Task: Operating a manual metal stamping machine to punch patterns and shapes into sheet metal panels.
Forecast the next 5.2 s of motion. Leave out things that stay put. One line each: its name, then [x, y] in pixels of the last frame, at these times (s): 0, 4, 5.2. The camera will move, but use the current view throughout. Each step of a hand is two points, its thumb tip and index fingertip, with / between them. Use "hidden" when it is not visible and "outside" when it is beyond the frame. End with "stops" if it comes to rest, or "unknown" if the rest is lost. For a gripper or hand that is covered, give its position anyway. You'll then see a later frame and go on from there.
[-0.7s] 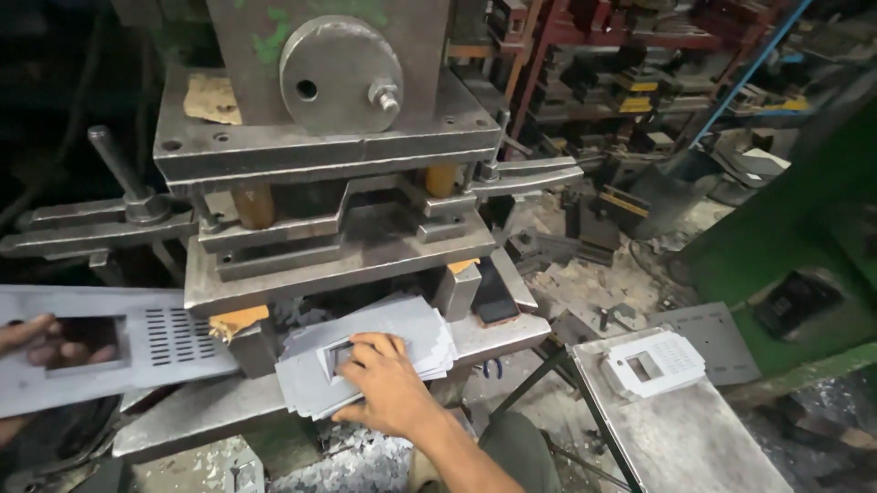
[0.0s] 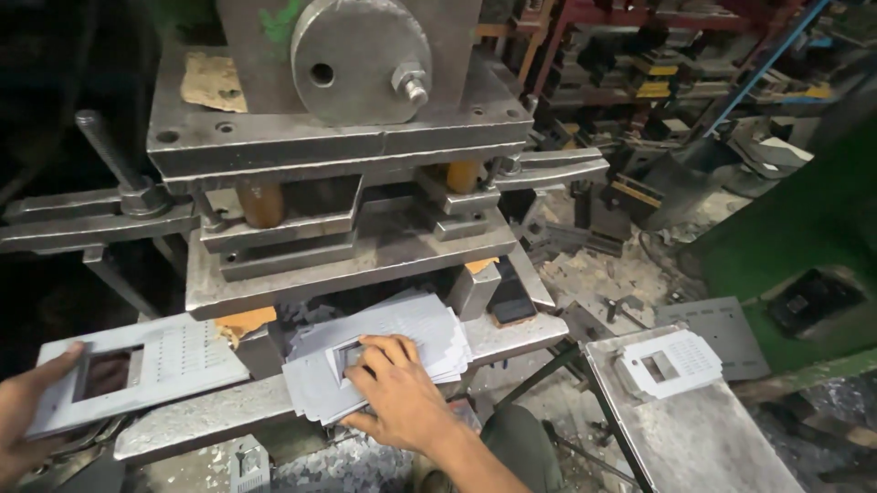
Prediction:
bunch of grey slotted metal panels: [140, 367] [130, 386] [130, 386]
left hand: [78, 350]/[98, 372] outside [94, 351]/[21, 358]

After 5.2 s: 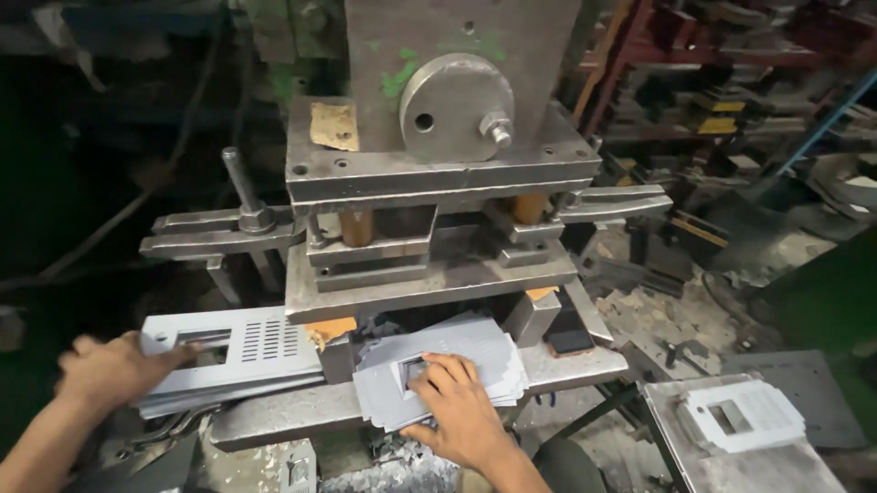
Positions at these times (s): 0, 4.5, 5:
bunch of grey slotted metal panels: [230, 348] [224, 378] [224, 378]

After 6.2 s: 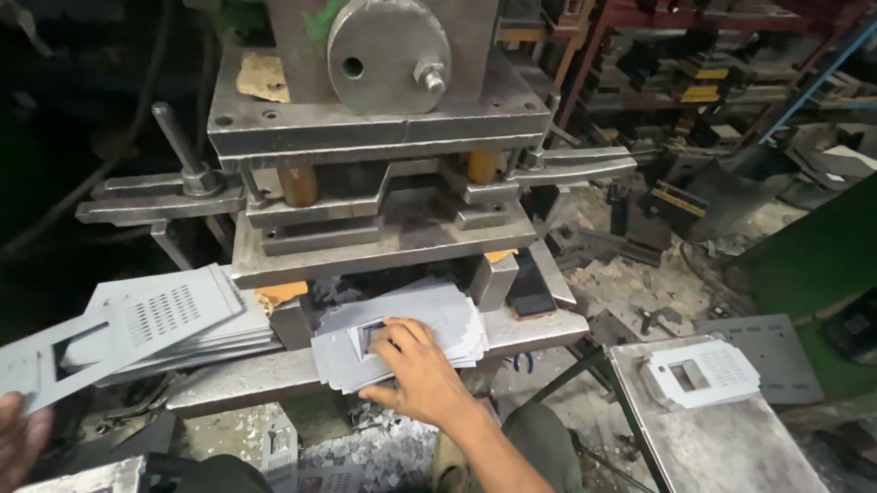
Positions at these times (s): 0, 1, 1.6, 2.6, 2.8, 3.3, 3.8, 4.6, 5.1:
grey slotted metal panel: [110, 336] [379, 253] [396, 218] [435, 199] hidden hidden hidden [405, 258] [406, 326]
grey slotted metal panel: hidden [162, 320] [162, 320] [162, 320] [162, 320] [162, 320] [166, 321] [105, 359] [240, 318]
left hand: [23, 385]/[48, 384] [302, 291]/[312, 289] [329, 244]/[343, 246] [239, 355]/[200, 291] [238, 355]/[197, 289] [234, 356]/[195, 290] [122, 343]/[49, 337] [22, 419]/[41, 422] [105, 384]/[132, 381]
right hand: [368, 400]/[376, 351] [411, 299]/[394, 286] [420, 225]/[412, 230] [427, 212]/[422, 217] [422, 209]/[412, 202] [427, 210]/[421, 204] [419, 211]/[411, 207] [452, 280]/[448, 289] [438, 350]/[429, 374]

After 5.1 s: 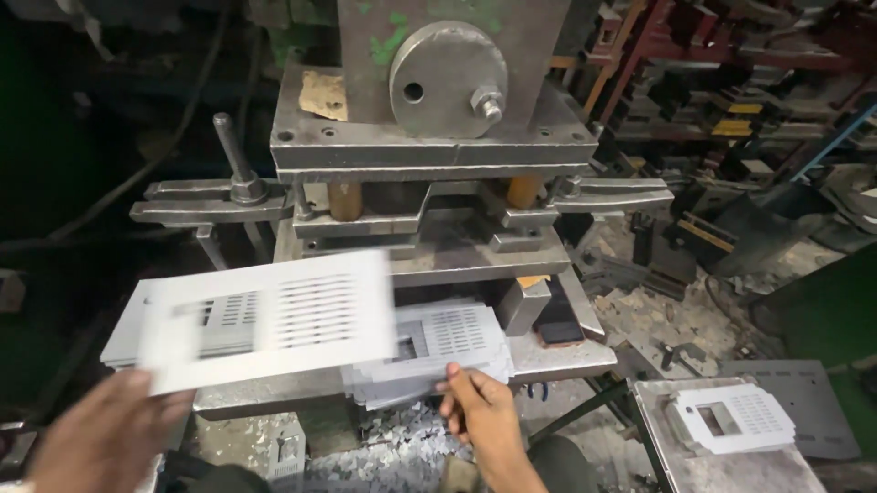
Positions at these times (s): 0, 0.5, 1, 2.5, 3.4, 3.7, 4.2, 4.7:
grey slotted metal panel: [267, 322] [453, 221] hidden hidden [434, 312] [430, 346] stops
grey slotted metal panel: [134, 315] [134, 315] [134, 315] [195, 326] [85, 348] [350, 311] [443, 219] hidden
left hand: [138, 376]/[161, 375] [349, 286]/[372, 288] [141, 385]/[163, 384] [81, 373]/[99, 384] outside/[26, 397] [252, 320]/[282, 314] [347, 349]/[368, 341] [135, 456]/[154, 445]
right hand: [454, 369]/[443, 392] [444, 228]/[431, 240] [456, 233]/[447, 223] [445, 234]/[433, 231] [473, 338]/[463, 341] [461, 358]/[448, 368] [439, 226]/[429, 231] [450, 227]/[443, 220]

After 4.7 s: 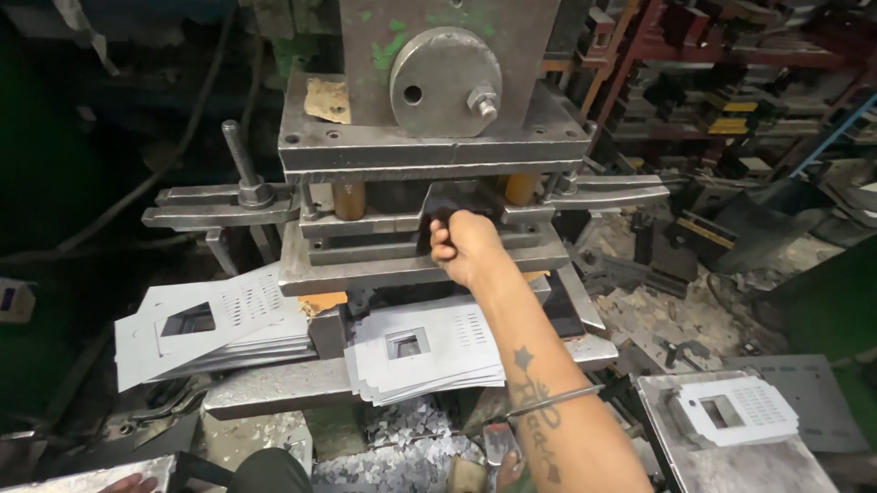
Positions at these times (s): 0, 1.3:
grey slotted metal panel: [208, 322] [192, 329]
left hand: [141, 460]/[159, 449] [93, 399]/[105, 403]
right hand: [448, 228]/[441, 222] [455, 244]/[453, 251]

